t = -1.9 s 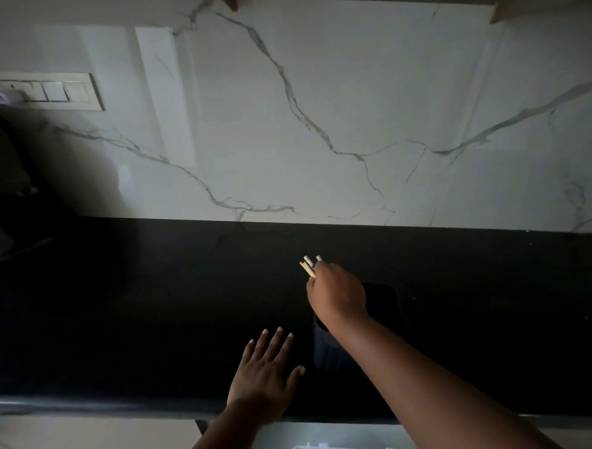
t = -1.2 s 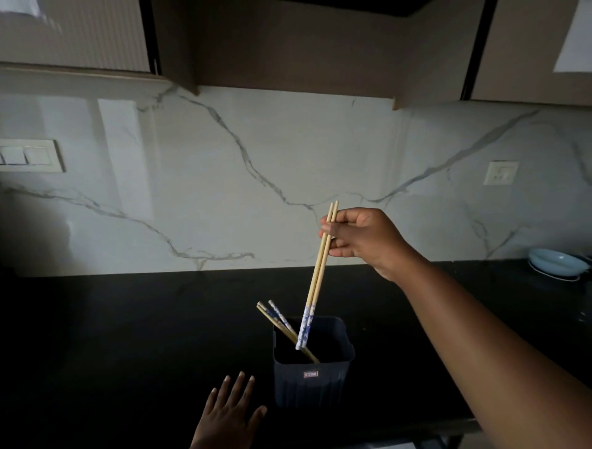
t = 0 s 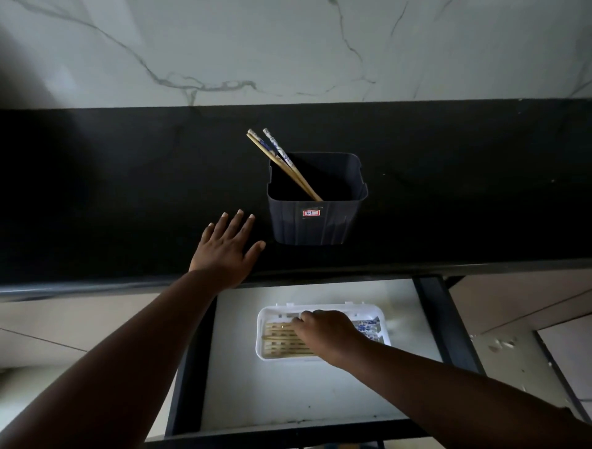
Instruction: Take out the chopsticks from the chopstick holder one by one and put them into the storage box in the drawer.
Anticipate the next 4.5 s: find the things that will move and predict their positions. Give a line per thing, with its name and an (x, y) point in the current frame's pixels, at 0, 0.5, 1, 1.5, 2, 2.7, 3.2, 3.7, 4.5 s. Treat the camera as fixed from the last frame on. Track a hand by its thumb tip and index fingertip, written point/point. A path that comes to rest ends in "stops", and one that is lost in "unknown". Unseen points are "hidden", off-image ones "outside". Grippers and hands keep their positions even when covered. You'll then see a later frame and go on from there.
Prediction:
pair of wooden chopsticks with blue-white ends: (288, 168) (288, 168) (288, 168) (288, 168) (292, 170) (296, 171) (307, 139) (289, 89) (252, 20)
left hand: (260, 241)/(250, 212) (260, 241)/(249, 213) (260, 242)/(250, 212) (260, 244)/(249, 214) (259, 242)/(247, 210) (260, 239)/(246, 207) (260, 240)/(247, 209) (245, 61)/(246, 49) (252, 55)/(272, 61)
right hand: (322, 334)/(305, 322) (305, 332)/(295, 319) (333, 332)/(329, 331) (284, 309)/(280, 311) (293, 165)/(298, 164) (295, 176)/(301, 176) (301, 136)/(316, 146) (279, 50)/(282, 63) outside

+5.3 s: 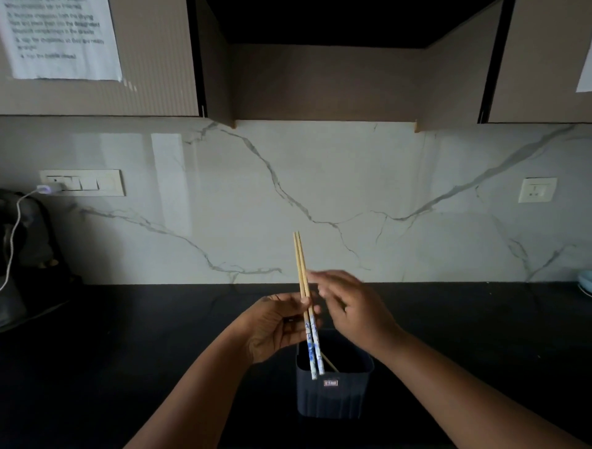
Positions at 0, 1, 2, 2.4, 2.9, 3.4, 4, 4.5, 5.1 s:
pair of wooden chopsticks with blue-white ends: (307, 305) outside outside hidden hidden hidden hidden hidden hidden
wooden chopstick with blue-white end: (326, 359) (326, 359) (326, 359) (326, 359) (311, 343) (312, 319) (321, 326) outside outside
left hand: (310, 304)/(319, 302) (274, 402)/(256, 376) (278, 405)/(257, 375) stops
right hand: (324, 293)/(307, 269) outside outside outside (321, 353)/(320, 354) (313, 327)/(313, 328) (316, 325)/(321, 311) outside outside

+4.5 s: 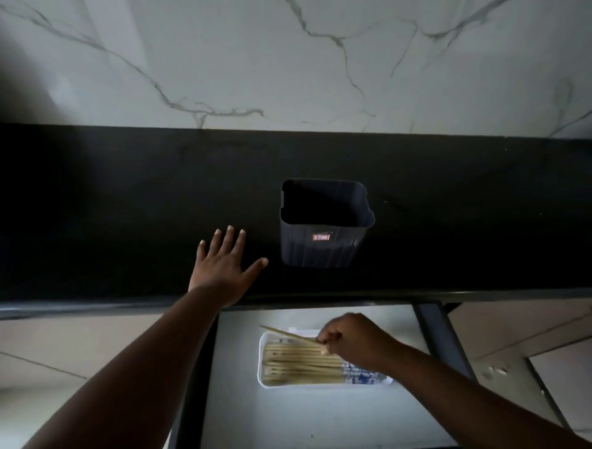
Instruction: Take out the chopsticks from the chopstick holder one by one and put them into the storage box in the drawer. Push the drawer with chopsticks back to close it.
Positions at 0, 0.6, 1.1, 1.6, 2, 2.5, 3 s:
wooden chopstick with blue-white end: (319, 343) (318, 370) hidden hidden hidden hidden hidden
kitchen drawer with black handle: (324, 380) (324, 380) (324, 380) outside outside outside (356, 446)
left hand: (263, 259)/(241, 227) (263, 259)/(241, 229) (262, 266)/(242, 236) (265, 425)/(241, 356) outside outside (265, 406)/(260, 340)
right hand: (321, 353)/(315, 345) (324, 368)/(315, 365) (336, 359)/(334, 364) (363, 420)/(359, 404) outside outside/(402, 435) (367, 389)/(377, 334)

